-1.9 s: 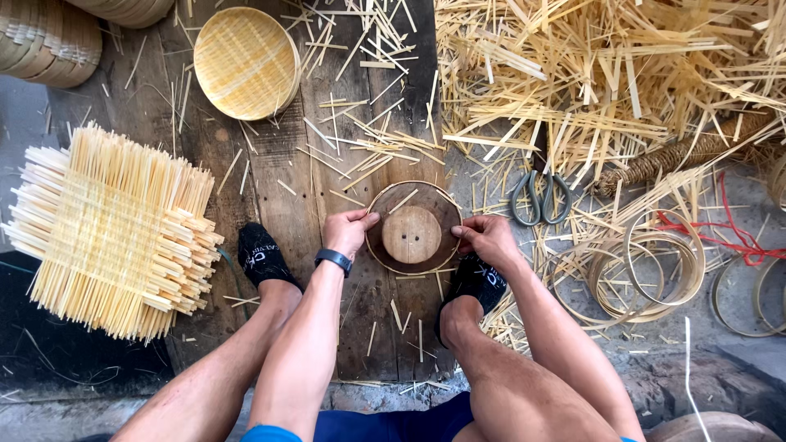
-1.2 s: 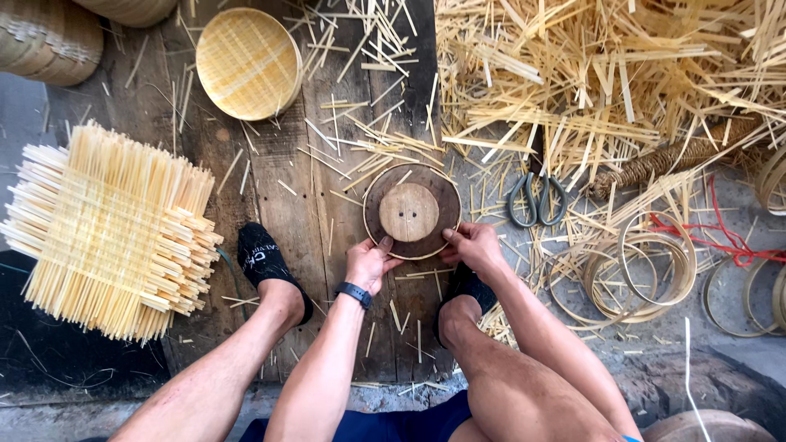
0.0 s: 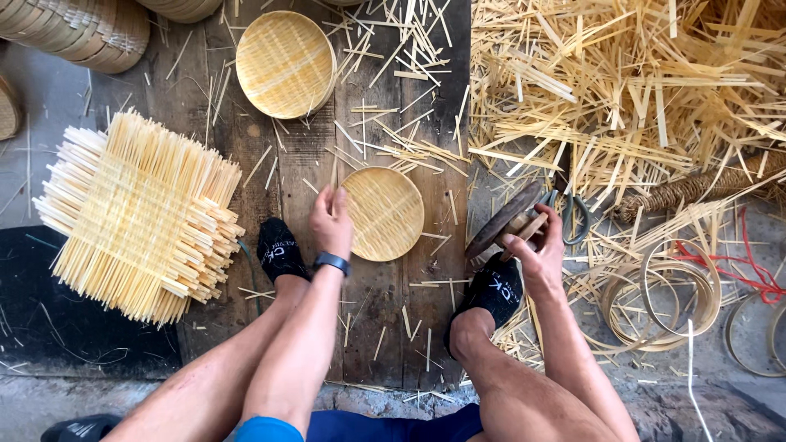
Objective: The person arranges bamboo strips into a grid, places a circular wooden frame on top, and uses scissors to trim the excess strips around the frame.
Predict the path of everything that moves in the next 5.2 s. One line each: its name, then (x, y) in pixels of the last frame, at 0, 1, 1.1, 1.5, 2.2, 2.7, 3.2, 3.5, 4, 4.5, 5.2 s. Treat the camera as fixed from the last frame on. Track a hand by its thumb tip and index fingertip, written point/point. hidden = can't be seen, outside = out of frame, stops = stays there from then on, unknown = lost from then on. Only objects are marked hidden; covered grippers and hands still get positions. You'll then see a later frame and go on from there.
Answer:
round wooden mold with knob: (506, 222) (492, 235) (490, 235) (491, 233) (417, 195) (417, 195) (417, 195) (417, 195) hidden hidden hidden
round woven bamboo tray: (381, 214) (253, 44) (257, 50) (275, 50) stops
woven bamboo strip mat: (141, 216) (141, 216) (141, 216) (141, 216) (141, 216) (125, 210) (105, 203) (10, 181) (414, 192) stops
left hand: (343, 190)/(332, 187) (273, 109)/(283, 95) (275, 109)/(285, 97) (290, 115)/(287, 95) (253, 192)/(243, 168) (192, 224)/(159, 205) (104, 208)/(111, 211) outside/(2, 207) (420, 273)/(421, 254) (399, 228)/(369, 199) (402, 232)/(371, 203)
right hand: (510, 240)/(537, 205) (502, 255)/(523, 218) (500, 254)/(522, 217) (499, 258)/(521, 216) (459, 225)/(454, 229) (463, 229)/(459, 229) (459, 231)/(455, 230) (462, 232)/(457, 229) (508, 221)/(497, 218) (492, 222)/(499, 212) (448, 230)/(467, 203)

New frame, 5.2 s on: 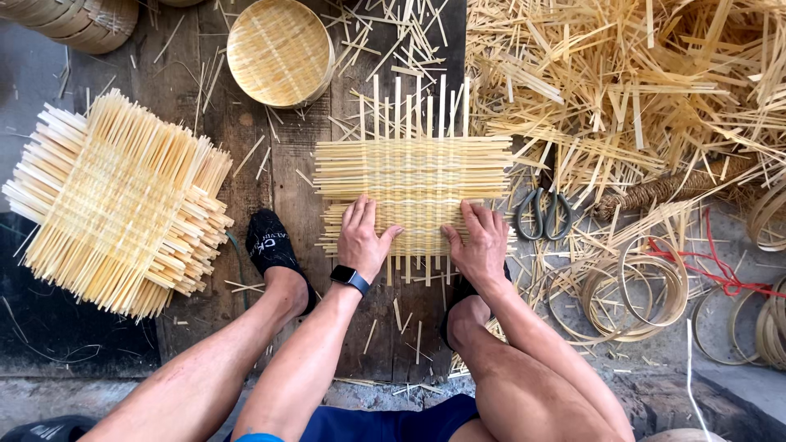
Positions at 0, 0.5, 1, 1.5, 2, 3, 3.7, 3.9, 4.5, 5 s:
thin bamboo hoop: (651, 280) (651, 280) (676, 286) (597, 256) (475, 311) (413, 249) (409, 223) (402, 208) (420, 202) (423, 203)
left hand: (400, 230)/(369, 200) (407, 244)/(421, 206) (423, 252)/(432, 205) (512, 260)/(530, 233) (452, 186)/(440, 241) (358, 140)/(359, 173) (363, 161)/(359, 184) (347, 157)/(359, 170) (378, 193)/(373, 181) (377, 194)/(369, 186)
right hand: (445, 229)/(465, 203) (446, 225)/(465, 199) (631, 271)/(656, 269) (596, 265)/(606, 251) (459, 248)/(452, 233) (500, 135)/(481, 163) (483, 154)/(495, 189) (472, 180)/(466, 184) (471, 194)/(476, 187) (469, 190)/(475, 188)

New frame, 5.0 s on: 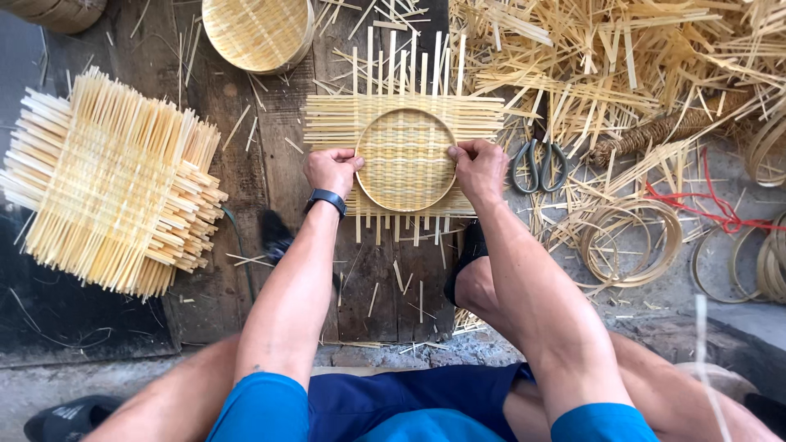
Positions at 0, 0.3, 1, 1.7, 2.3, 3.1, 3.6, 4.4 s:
woven bamboo strip mat: (404, 151) (404, 151) (394, 153) (406, 126) (397, 137) (416, 123) (374, 142) (381, 150)
thin bamboo hoop: (405, 160) (405, 160) (400, 166) (410, 157) (401, 156) (421, 132) hidden hidden
large dark scissors: (538, 152) (538, 152) (538, 152) (538, 152) (538, 152) (538, 152) (534, 154) (492, 186)
left hand: (359, 160)/(350, 153) (359, 159)/(352, 152) (353, 152)/(349, 153) (407, 105)/(405, 103) (401, 99)/(402, 103) (418, 153)/(429, 152) (415, 206)/(427, 144) (456, 172)/(410, 118)
right hand: (452, 148)/(457, 146) (451, 150)/(457, 148) (448, 151)/(455, 152) (376, 207)/(378, 157) (413, 103)/(414, 115) (621, 134)/(622, 138) (521, 184)/(548, 168) (483, 204)/(510, 190)

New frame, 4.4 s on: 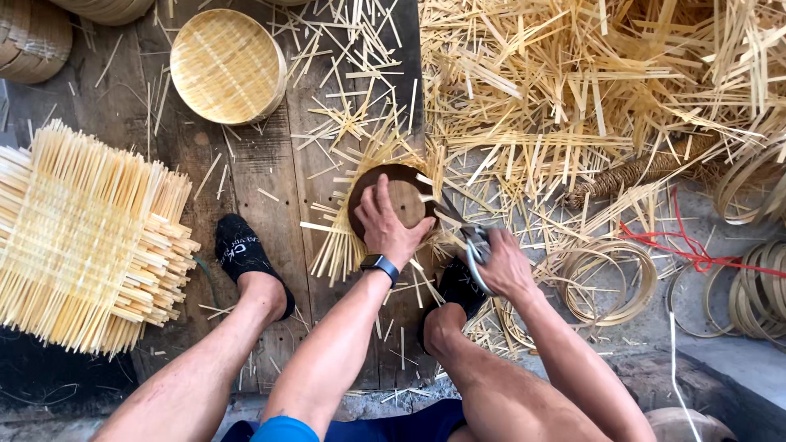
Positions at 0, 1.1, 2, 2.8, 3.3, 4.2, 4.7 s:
round wooden mold with knob: (393, 207) (393, 214) (393, 220) stops
woven bamboo strip mat: (346, 215) (340, 215) (352, 195) (379, 170) (391, 169) (408, 172) hidden
large dark scissors: (467, 233) (466, 209) (475, 218) (464, 219) (460, 227) (461, 219) (457, 211)
left hand: (430, 222)/(379, 173) (419, 240)/(399, 176) (397, 261)/(415, 200) (411, 253)/(414, 201) (409, 257)/(416, 203) (407, 260)/(404, 193) (388, 263)/(412, 199)
right hand: (459, 252)/(487, 234) (479, 211)/(490, 200) (476, 223)/(496, 194) (485, 201)/(487, 196) (477, 211)/(483, 204) (475, 224)/(487, 204) (475, 211)/(477, 200)

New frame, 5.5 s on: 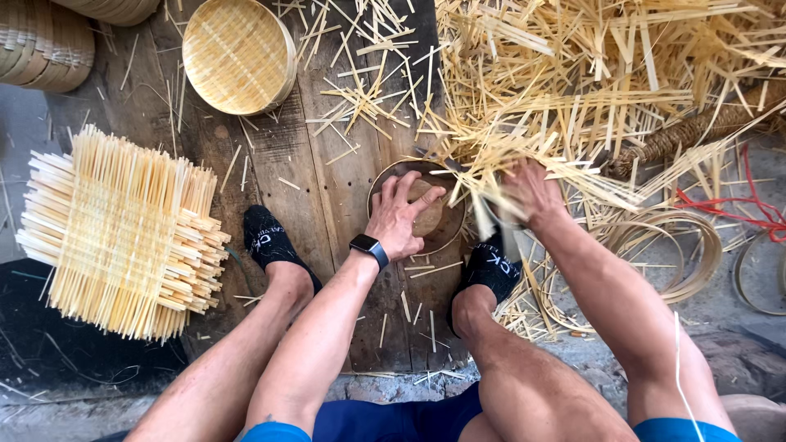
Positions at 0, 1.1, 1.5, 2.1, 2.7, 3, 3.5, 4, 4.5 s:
round wooden mold with knob: (418, 206) (410, 207) (412, 209) (428, 217) (424, 217) (424, 215) (419, 202) (444, 206) (499, 211)
woven bamboo strip mat: hidden hidden hidden hidden hidden hidden hidden (426, 192) (379, 185)
thin bamboo hoop: (418, 206) (411, 207) (414, 210) (429, 218) (424, 218) (423, 217) (419, 203) (426, 195) (379, 185)
large dark scissors: (479, 187) (534, 236) (617, 88) (547, 176) stops
bunch of trimmed bamboo offcuts: (534, 160) (530, 151) (641, 35) hidden hidden hidden hidden hidden hidden
left hand: (412, 243)/(442, 191) (443, 221)/(400, 174) (432, 223)/(396, 178) (434, 172)/(423, 167) (384, 215)/(377, 207) (385, 213)/(379, 207) (400, 232)/(403, 227) (421, 210)/(416, 182) (341, 215)/(346, 207)
right hand: (522, 196)/(507, 182) (537, 258)/(559, 261) (606, 100)/(624, 122) (467, 207)/(470, 204) (465, 220)/(466, 219) (465, 220)/(466, 221) (456, 225)/(452, 232) (430, 221)/(464, 181) (532, 221)/(511, 204)

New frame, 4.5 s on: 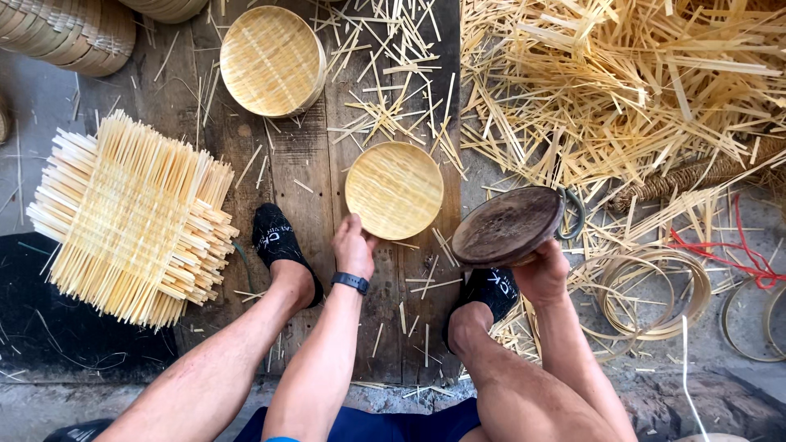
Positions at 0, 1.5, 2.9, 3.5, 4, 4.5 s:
round wooden mold with knob: (508, 227) (441, 226) (410, 200) hidden hidden hidden
woven bamboo strip mat: (394, 190) (272, 52) stops
thin bamboo hoop: (394, 190) (272, 52) stops
woven bamboo strip mat: (133, 219) (133, 219) (85, 157) (416, 198) stops
left hand: (353, 215)/(358, 209) (404, 203)/(405, 196) (140, 179)/(143, 187) (403, 238)/(374, 199) (396, 228)/(367, 197) (403, 242)/(416, 206)
right hand: (540, 239)/(521, 222) (494, 204)/(465, 208) (472, 228)/(457, 229) (479, 232)/(482, 227) (443, 233)/(463, 206) (441, 232)/(461, 205)

